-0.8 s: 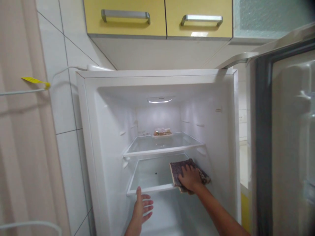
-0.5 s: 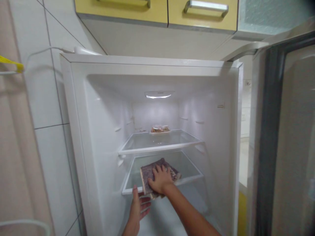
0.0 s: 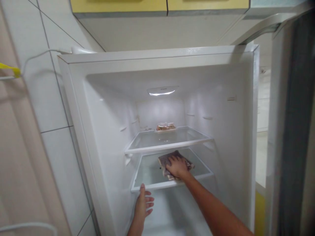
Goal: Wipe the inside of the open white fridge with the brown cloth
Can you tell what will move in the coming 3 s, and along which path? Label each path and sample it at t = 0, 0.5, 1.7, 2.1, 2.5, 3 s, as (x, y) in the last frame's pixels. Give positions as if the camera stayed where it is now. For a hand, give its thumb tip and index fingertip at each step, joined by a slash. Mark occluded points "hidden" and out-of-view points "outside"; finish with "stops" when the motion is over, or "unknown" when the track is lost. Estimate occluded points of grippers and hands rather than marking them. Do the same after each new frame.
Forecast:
brown cloth: (175, 165) (188, 159) (188, 157) (160, 171) (164, 175) (194, 167)
left hand: (142, 183)/(150, 194) (142, 182)/(153, 191) (143, 184)/(152, 187) (142, 184)/(153, 191) (142, 183)/(150, 191) (143, 183)/(153, 193)
right hand: (168, 165)/(169, 159) (180, 158)/(183, 155) (181, 157)/(184, 153) (151, 170)/(157, 163) (156, 178)/(159, 169) (185, 170)/(188, 161)

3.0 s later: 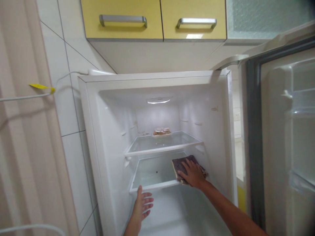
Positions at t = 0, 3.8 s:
brown cloth: (188, 169) (129, 182)
left hand: (141, 185)/(150, 195) (128, 211)/(139, 186)
right hand: (180, 172)/(183, 164) (177, 183)/(175, 176)

